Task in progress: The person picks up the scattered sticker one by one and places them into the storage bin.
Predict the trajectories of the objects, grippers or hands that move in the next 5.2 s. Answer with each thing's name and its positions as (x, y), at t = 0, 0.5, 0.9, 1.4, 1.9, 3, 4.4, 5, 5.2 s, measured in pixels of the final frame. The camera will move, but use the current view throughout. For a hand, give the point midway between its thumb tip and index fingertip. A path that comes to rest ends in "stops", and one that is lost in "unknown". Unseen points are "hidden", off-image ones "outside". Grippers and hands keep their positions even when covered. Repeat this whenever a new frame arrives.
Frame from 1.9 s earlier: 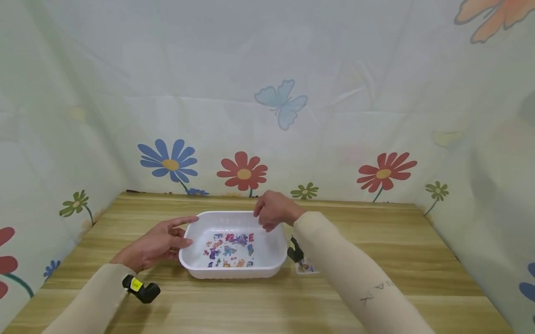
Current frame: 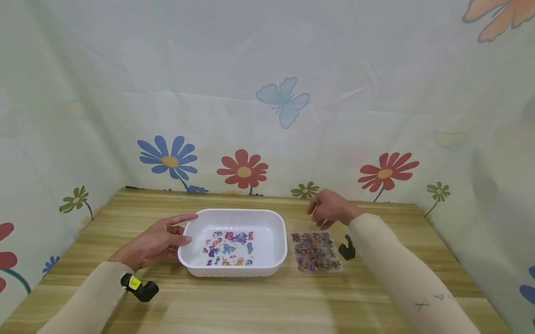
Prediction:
clear sticker sheet with small orange cartoons: (316, 251) (316, 251) (316, 251) (316, 251) (315, 251) (316, 250) (316, 241) (318, 237) (318, 236)
right hand: (304, 215) (319, 222) (322, 227) (320, 233) (321, 233) (322, 227) (323, 219) (323, 215) (323, 214)

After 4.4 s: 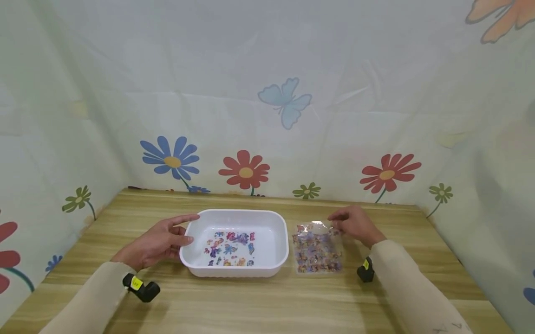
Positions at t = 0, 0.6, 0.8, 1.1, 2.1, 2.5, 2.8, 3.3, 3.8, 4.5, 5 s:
clear sticker sheet with small orange cartoons: (318, 242) (319, 238) (320, 236) (320, 235) (312, 230) (304, 231) (296, 231) (279, 235) (260, 239) (242, 245) (236, 248)
right hand: (324, 220) (324, 216) (324, 214) (324, 213) (316, 208) (308, 208) (301, 208) (288, 210) (271, 213) (254, 219) (251, 224)

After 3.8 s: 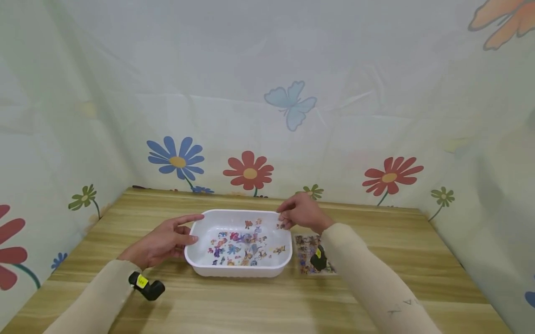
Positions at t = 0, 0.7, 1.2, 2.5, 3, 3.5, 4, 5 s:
clear sticker sheet with small orange cartoons: (263, 239) (245, 244) (239, 248) stops
right hand: (274, 214) (258, 219) (255, 224) (266, 220) (283, 218) (302, 221) (318, 228) (325, 234)

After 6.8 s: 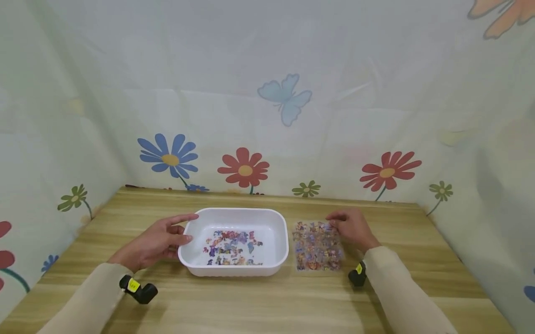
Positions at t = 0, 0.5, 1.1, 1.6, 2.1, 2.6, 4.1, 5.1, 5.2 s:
clear sticker sheet with colorful cartoon figures: (317, 241) (316, 233) (304, 232) (287, 232) (272, 234) (264, 236) (248, 246) stops
right hand: (323, 219) (321, 210) (309, 209) (296, 209) (283, 209) (273, 211) (263, 224) stops

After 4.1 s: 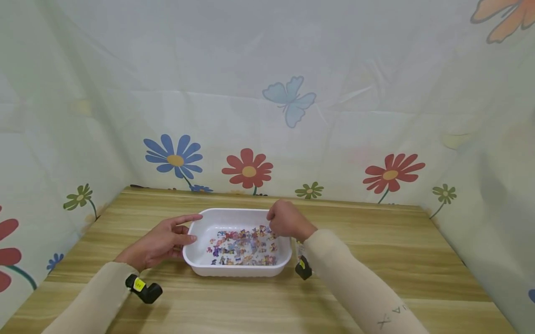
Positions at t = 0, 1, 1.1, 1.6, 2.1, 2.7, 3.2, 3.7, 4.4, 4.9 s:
right hand: (267, 224) (266, 229) (266, 228) (267, 225) (266, 225) (266, 220) (279, 219) (292, 220) (306, 223) (317, 227)

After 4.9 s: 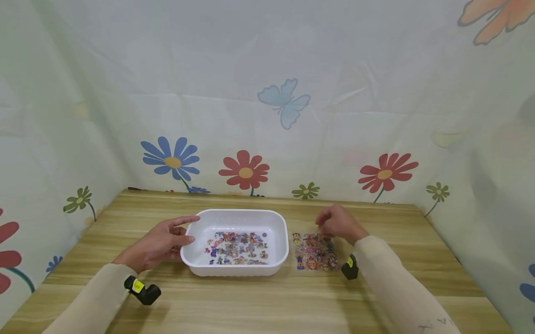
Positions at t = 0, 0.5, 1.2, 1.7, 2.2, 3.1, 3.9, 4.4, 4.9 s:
clear sticker sheet with large cartoon characters: (315, 251) (315, 251) (312, 249) (312, 249) (311, 243) (315, 240) (313, 238) (306, 234) (295, 235)
right hand: (313, 227) (320, 230) (320, 233) (317, 230) (319, 224) (325, 221) (321, 214) (315, 212) (304, 212)

